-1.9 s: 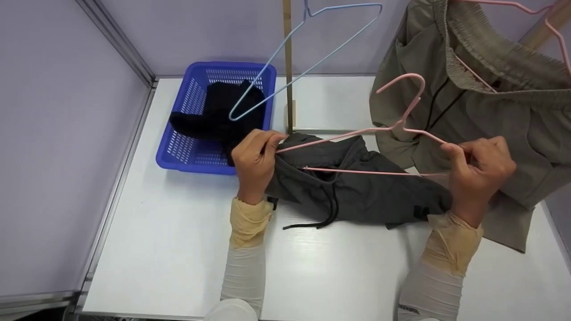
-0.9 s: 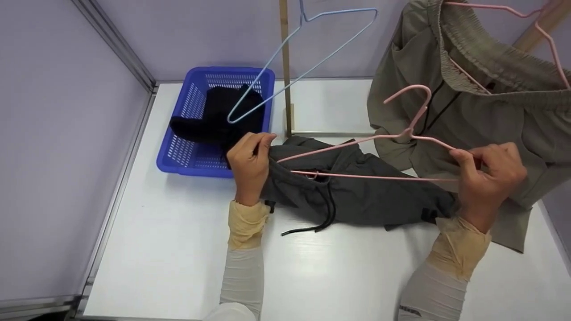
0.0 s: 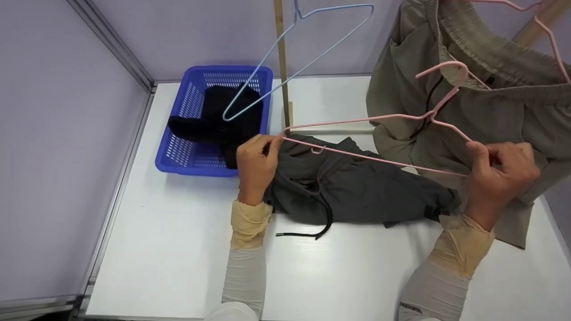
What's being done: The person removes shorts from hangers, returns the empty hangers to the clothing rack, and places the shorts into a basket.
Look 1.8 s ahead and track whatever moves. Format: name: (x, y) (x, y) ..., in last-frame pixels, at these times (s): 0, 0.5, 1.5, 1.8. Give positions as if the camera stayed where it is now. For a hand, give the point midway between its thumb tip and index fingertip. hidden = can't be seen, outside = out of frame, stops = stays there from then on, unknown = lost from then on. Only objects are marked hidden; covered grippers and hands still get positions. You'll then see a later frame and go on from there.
pink wire hanger: (406, 138) (427, 117) (470, 49) (464, 42)
left hand: (281, 138) (285, 122) (300, 80) (293, 80)
right hand: (475, 147) (493, 146) (526, 112) (515, 91)

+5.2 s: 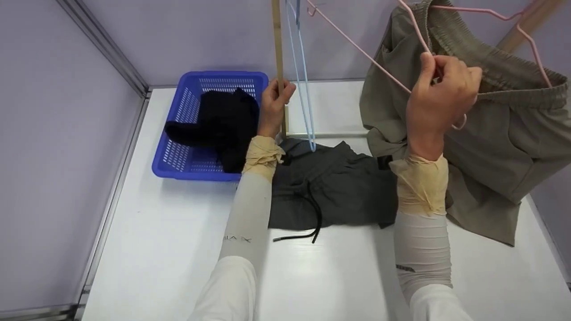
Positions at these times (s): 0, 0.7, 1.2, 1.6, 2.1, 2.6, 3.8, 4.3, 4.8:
pink wire hanger: (385, 31) (349, 44) (332, 49) (321, 51) (316, 52) (315, 52) (301, 67) stops
right hand: (426, 58) (400, 65) (382, 69) (367, 69) (362, 69) (360, 70) (386, 84) (395, 105) (342, 152)

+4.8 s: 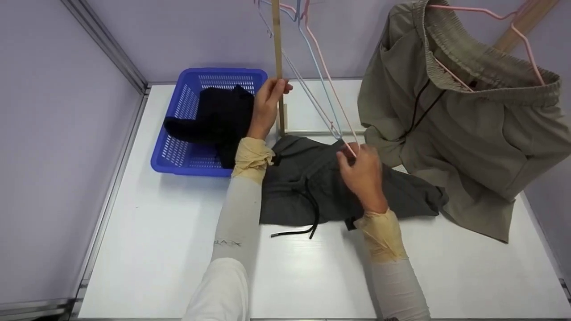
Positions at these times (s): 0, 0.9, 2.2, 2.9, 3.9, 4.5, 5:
dark gray shorts: (335, 182) (338, 183) (338, 185) (340, 187) (335, 192) (332, 195) (324, 181)
left hand: (287, 82) (240, 102) (168, 149) stops
right hand: (340, 149) (297, 180) (297, 184) (302, 182) (310, 184) (318, 178) (325, 164)

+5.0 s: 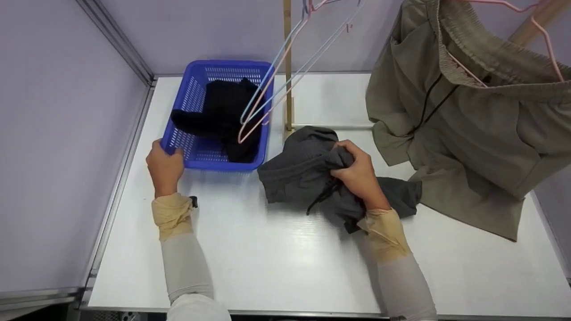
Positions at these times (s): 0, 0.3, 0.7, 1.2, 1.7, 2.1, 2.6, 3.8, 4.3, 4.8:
dark gray shorts: (332, 177) (321, 162) (324, 161) (333, 184) (327, 186) (325, 185) (316, 190) (286, 159) (259, 145) (247, 130)
right hand: (332, 159) (341, 148) (353, 144) (346, 168) (330, 180) (326, 185) (328, 186) (305, 141) (274, 122) (264, 106)

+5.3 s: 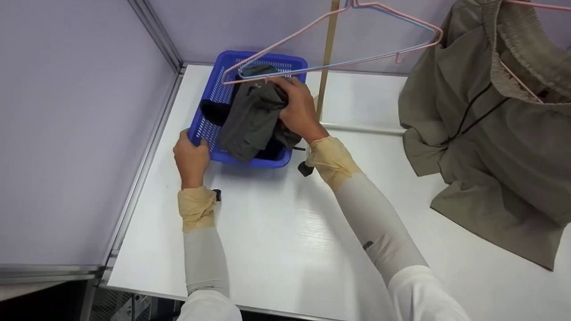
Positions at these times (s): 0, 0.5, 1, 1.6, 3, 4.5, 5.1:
pink wire hanger: (553, 52) (553, 52) (553, 52) (553, 52) (553, 52) outside outside
left hand: (199, 133) (200, 133) (199, 133) (199, 133) (190, 131) (328, 67) (327, 65)
right hand: (272, 92) (258, 98) (264, 106) (274, 109) (328, 131) outside outside

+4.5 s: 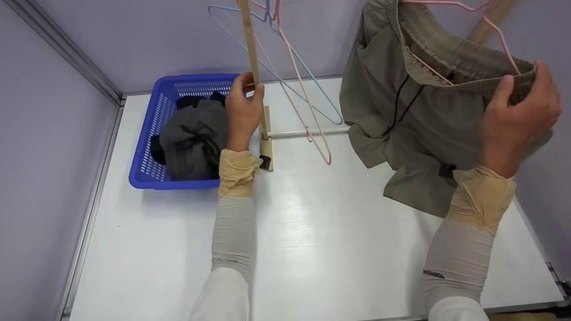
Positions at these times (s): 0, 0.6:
right hand: (523, 66) (504, 76)

